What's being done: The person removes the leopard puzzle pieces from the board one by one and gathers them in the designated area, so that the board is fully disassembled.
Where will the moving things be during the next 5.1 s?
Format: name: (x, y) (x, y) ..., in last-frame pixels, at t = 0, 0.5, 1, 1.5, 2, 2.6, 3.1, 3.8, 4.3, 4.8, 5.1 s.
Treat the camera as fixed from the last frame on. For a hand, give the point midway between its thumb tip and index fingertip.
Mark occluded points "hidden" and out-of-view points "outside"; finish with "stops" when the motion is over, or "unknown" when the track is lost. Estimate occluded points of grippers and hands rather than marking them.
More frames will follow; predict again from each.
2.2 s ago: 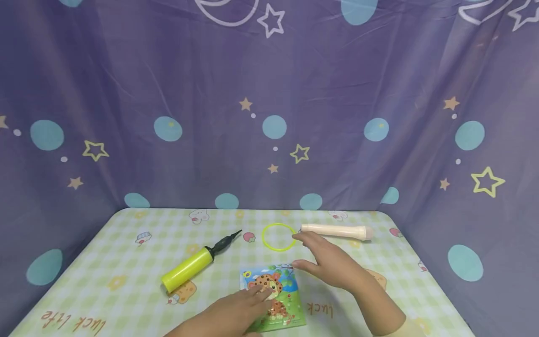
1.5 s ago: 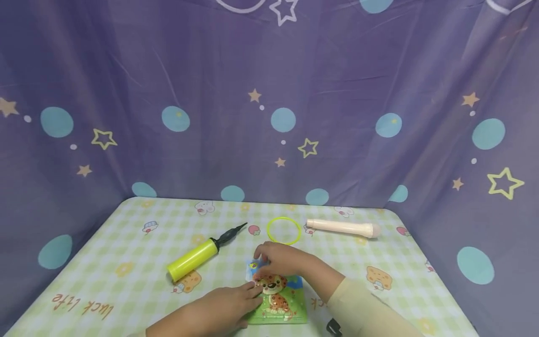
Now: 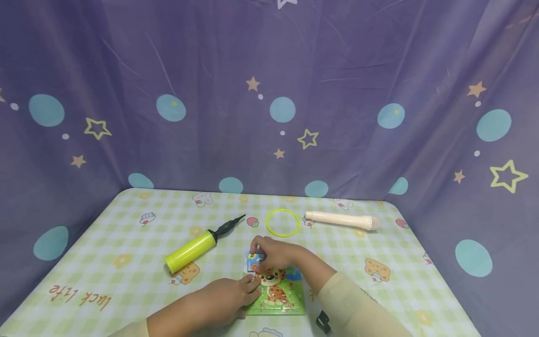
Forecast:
leopard puzzle piece with yellow bee and sky: (255, 261) (255, 257) (304, 245) (315, 258) stops
leopard puzzle piece with spotted forehead: (269, 270) (269, 270) (269, 270) (269, 270) (269, 270) (269, 270) (269, 270) (269, 264) (270, 262) (275, 252) (290, 252)
right hand: (248, 262) (252, 256) (293, 239) (304, 254) (304, 256) (274, 253) (256, 272) (257, 267) (259, 264) (265, 254) (276, 252)

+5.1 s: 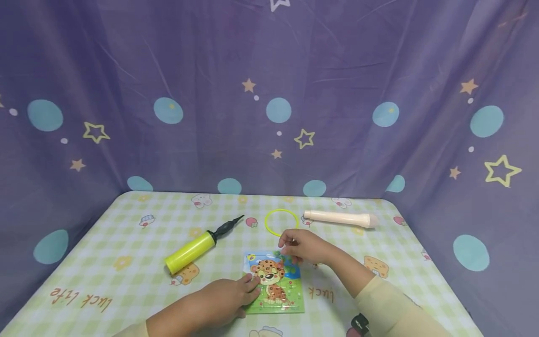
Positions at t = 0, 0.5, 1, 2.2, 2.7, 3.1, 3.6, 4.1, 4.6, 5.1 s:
leopard puzzle piece with spotted forehead: (288, 250) hidden hidden (335, 256) (333, 256) (331, 257) (331, 256) hidden hidden hidden
right hand: (274, 251) (265, 269) (264, 265) (330, 249) (328, 253) (326, 257) (323, 255) (280, 260) (274, 274) (275, 269)

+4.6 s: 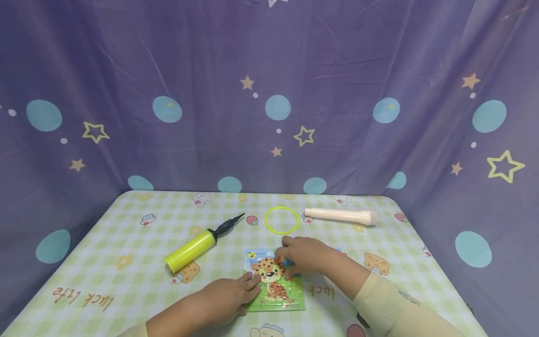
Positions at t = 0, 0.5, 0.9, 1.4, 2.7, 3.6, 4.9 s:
leopard puzzle piece with tree leaves: (288, 260) (287, 259) (288, 256) (300, 247) (357, 256) hidden (357, 255)
right hand: (275, 272) (275, 267) (276, 261) (288, 244) (345, 251) (316, 243) (274, 283)

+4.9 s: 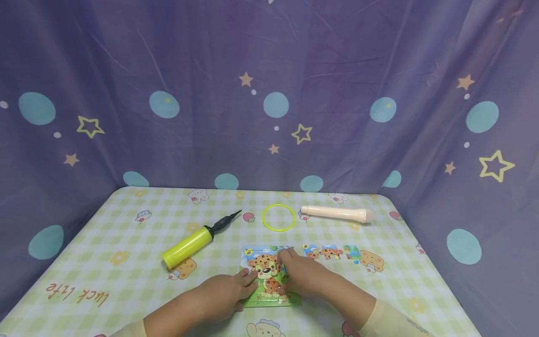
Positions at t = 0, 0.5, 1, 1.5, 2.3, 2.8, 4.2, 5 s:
leopard puzzle piece with blue bush and grass: (284, 271) (288, 268) (321, 259) (348, 268) (359, 270) (357, 270) (361, 272) (361, 272)
leopard puzzle piece with face: (269, 272) (269, 272) (269, 272) (269, 272) (269, 272) (269, 272) (267, 271) (277, 261)
right hand: (271, 279) (277, 267) (310, 253) (339, 262) (355, 271) (349, 267) (258, 274) (271, 253)

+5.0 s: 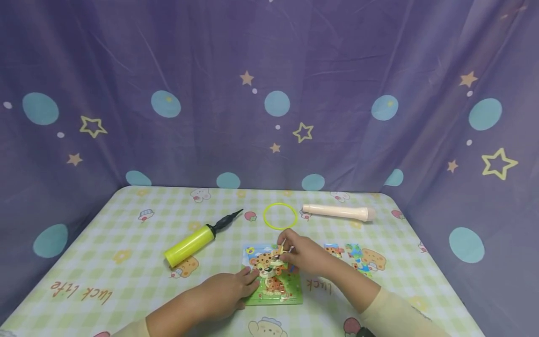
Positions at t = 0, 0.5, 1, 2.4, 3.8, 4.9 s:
leopard puzzle piece with face: (278, 259) (320, 261) (337, 270) (336, 269) (336, 267) (339, 265)
left hand: (247, 298) (247, 297) (247, 297) (247, 297) (247, 296) (246, 276)
right hand: (272, 252) (309, 249) (329, 260) (332, 263) (320, 254) (253, 275)

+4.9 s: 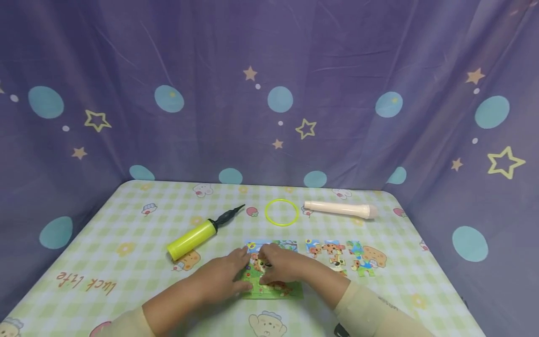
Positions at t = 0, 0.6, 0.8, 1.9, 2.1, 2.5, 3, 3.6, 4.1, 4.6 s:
leopard puzzle piece with cheek and flowers: (254, 265) (255, 264) (256, 263) (315, 267) (315, 266) (315, 266) hidden hidden hidden hidden
right hand: (253, 271) (254, 268) (256, 264) (312, 261) (311, 261) (309, 256) (277, 275) (274, 285) stops

